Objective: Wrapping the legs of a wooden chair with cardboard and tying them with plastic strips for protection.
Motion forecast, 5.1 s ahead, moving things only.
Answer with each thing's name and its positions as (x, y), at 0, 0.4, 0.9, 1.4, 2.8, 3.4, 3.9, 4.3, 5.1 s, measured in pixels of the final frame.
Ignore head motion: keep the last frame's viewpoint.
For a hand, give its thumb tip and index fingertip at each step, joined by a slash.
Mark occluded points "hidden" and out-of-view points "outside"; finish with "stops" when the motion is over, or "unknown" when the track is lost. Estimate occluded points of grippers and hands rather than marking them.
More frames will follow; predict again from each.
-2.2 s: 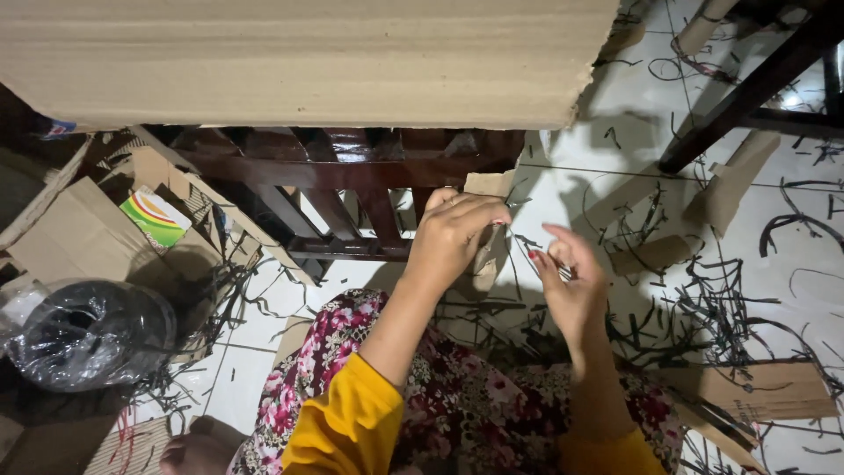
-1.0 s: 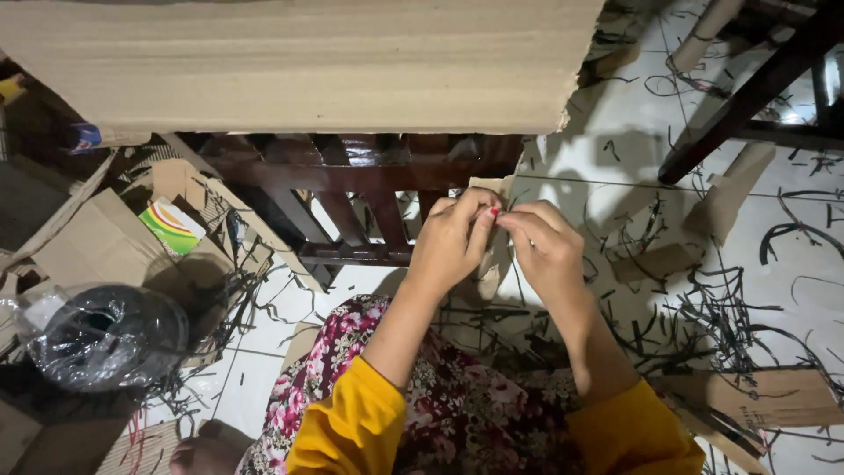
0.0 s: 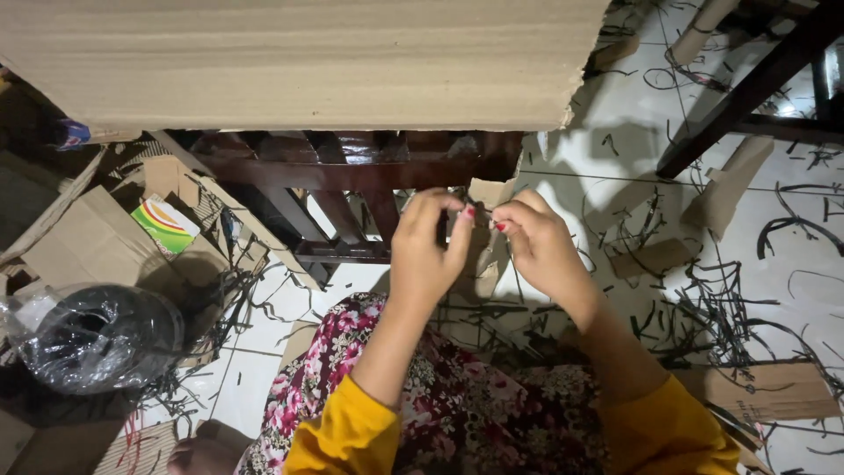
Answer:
black plastic strip: (484, 216) (484, 216) (485, 205) (489, 211) (503, 209) (504, 201) (495, 198) (492, 202) (491, 207)
left hand: (470, 215)/(467, 209) (477, 214)/(475, 211) (455, 213)/(455, 225) (468, 223)/(464, 202) (497, 205)/(503, 207) (501, 200)/(498, 202) (493, 207)/(490, 188) (488, 210)/(475, 199) (489, 211)/(469, 208)
right hand: (501, 219)/(497, 222) (498, 219)/(487, 219) (521, 176)/(518, 185) (515, 183)/(512, 181) (515, 200)/(507, 204) (509, 203)/(507, 203) (511, 201)/(498, 199) (506, 205)/(499, 204) (497, 212)/(494, 211)

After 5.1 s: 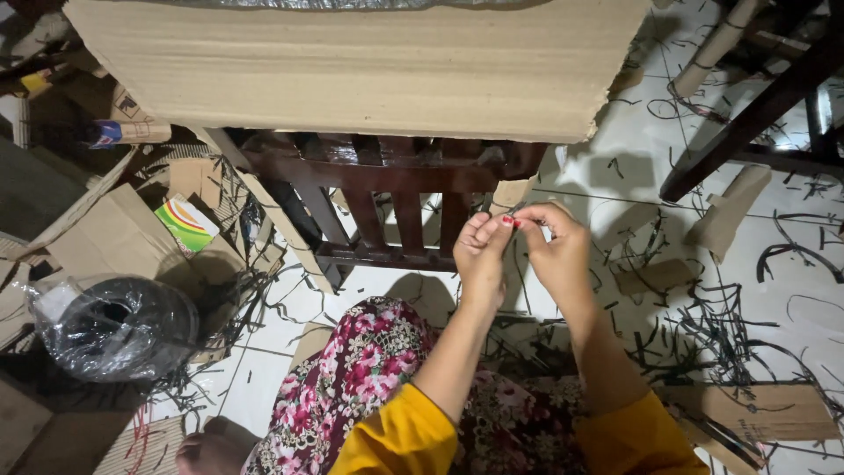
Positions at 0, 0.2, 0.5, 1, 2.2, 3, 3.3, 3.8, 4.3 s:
black plastic strip: (513, 212) (510, 217) (514, 211) (518, 234) (513, 208) (513, 208) (513, 208) (551, 180) (520, 209)
metal scissors: hidden hidden hidden hidden hidden (520, 338) (543, 332) (531, 333) (529, 323)
left hand: (509, 218)/(489, 214) (507, 220)/(492, 219) (497, 219)/(485, 227) (493, 230)/(477, 228) (483, 403)/(474, 388) (486, 278)/(491, 253) (500, 225)/(507, 198) (517, 201)/(545, 165) (509, 219)/(508, 212)
right hand: (518, 217)/(516, 215) (517, 215)/(517, 216) (542, 195)/(533, 201) (531, 252)/(533, 251) (547, 362)/(547, 368) (542, 340)/(541, 353) (542, 361)/(555, 346) (525, 371)/(532, 356) (529, 348)/(509, 356)

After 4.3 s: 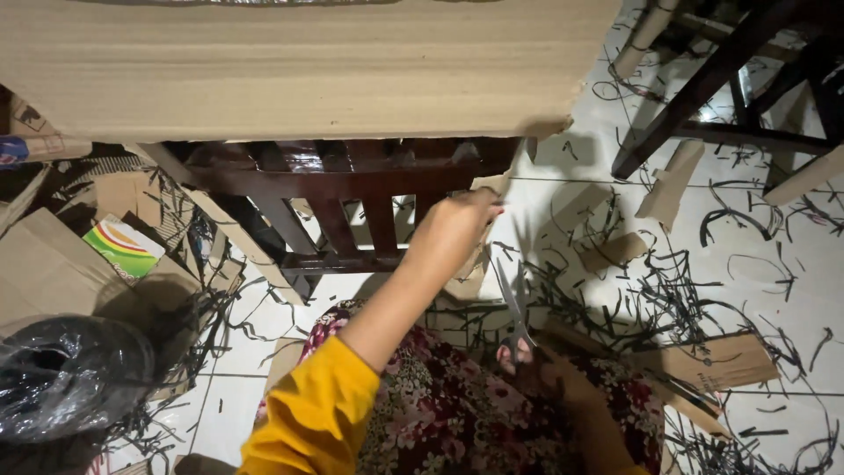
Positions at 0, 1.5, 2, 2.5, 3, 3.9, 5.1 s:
dark wooden chair covered in cardboard: (336, 158) (336, 158) (336, 158) (336, 158) (347, 173) (343, 138) (408, 141)
metal scissors: (516, 314) (490, 340) stops
left hand: (491, 215)/(489, 207) (428, 329)/(437, 314) (438, 332)/(443, 325) (434, 310)/(445, 304) (428, 295)/(432, 263) (374, 276)/(318, 261) (393, 299)/(369, 274)
right hand: (515, 337)/(498, 348) (504, 345)/(505, 342) (526, 327)/(528, 321) (485, 289)/(497, 267) (464, 264)/(484, 238) (476, 221)/(494, 207) (467, 320)/(494, 314)

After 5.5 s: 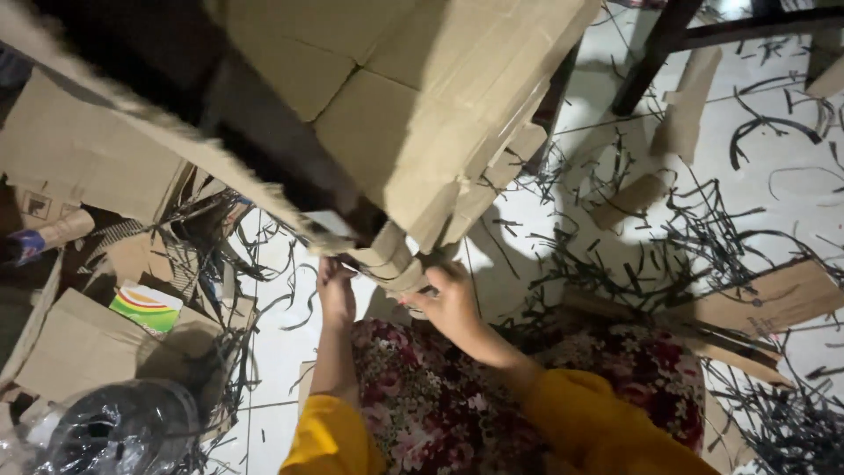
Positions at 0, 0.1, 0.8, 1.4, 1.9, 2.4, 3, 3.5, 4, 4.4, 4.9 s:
dark wooden chair covered in cardboard: (343, 139) (332, 132) (316, 175) (375, 165) (327, 182) (365, 236) stops
long folded cardboard strip: (679, 335) (679, 335) (679, 335) (679, 335) (679, 335) (688, 324) (555, 280) (476, 293) (488, 270) (490, 280) (490, 280)
left hand: (351, 275)/(330, 248) (337, 268)/(324, 247) (373, 309)/(359, 313) (298, 287)/(289, 284) (284, 259)/(264, 261) (441, 335)/(425, 332) (502, 343)/(492, 289) (487, 307)/(461, 283) (476, 291)/(458, 288) (477, 321)/(456, 310) (489, 422)/(475, 436)
right hand: (392, 302)/(417, 285) (372, 300)/(394, 281) (451, 204)/(478, 188) (430, 274)/(458, 246) (524, 295)/(544, 287) (580, 308)/(598, 284) (562, 291)/(562, 280) (535, 300)/(529, 277) (510, 265)/(530, 258) (513, 312)/(531, 304) (512, 342)/(516, 337)

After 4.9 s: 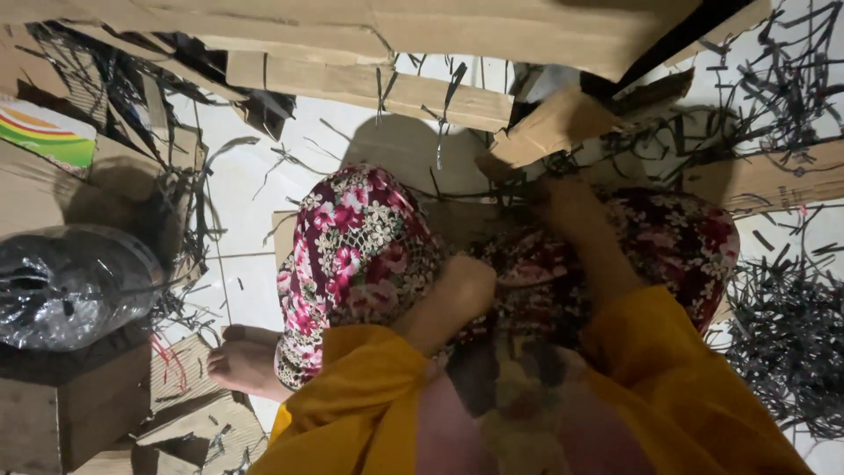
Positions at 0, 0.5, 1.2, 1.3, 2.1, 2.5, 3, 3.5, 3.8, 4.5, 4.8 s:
shiny black plastic strip: hidden hidden (472, 192) (482, 198) (491, 214) (494, 243) (466, 245) (475, 219) (457, 248) (453, 239) (451, 241)
left hand: (488, 285)/(473, 297) (485, 277)/(472, 294) (486, 203)/(483, 206) (464, 188)/(473, 192) (459, 191)/(463, 187) (490, 220)/(487, 200) (460, 228)/(464, 216) (455, 266)/(459, 246) (454, 265)/(458, 250) (446, 248)/(446, 241) (441, 245)/(444, 243)
right hand: (529, 206)/(533, 200) (553, 194)/(547, 184) (560, 203)/(554, 185) (544, 203)/(543, 184) (490, 231)/(494, 219) (489, 221)/(493, 206) (462, 204)/(468, 188) (456, 271)/(447, 274) (468, 258)/(457, 260) (457, 228)/(465, 226) (463, 234)/(461, 230)

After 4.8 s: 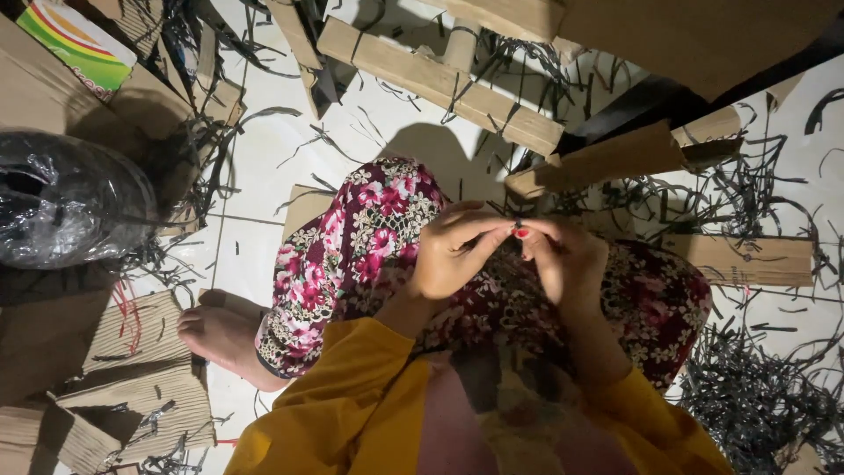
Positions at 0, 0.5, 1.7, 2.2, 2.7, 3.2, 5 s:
shiny black plastic strip: (516, 226) (512, 224) (513, 215) (506, 230) (520, 226) (512, 229) (547, 260)
right hand: (521, 224)/(521, 220) (516, 230)/(517, 222) (526, 227)/(528, 220) (505, 246)/(498, 247) (520, 218)/(522, 230) (519, 231)/(521, 223) unknown

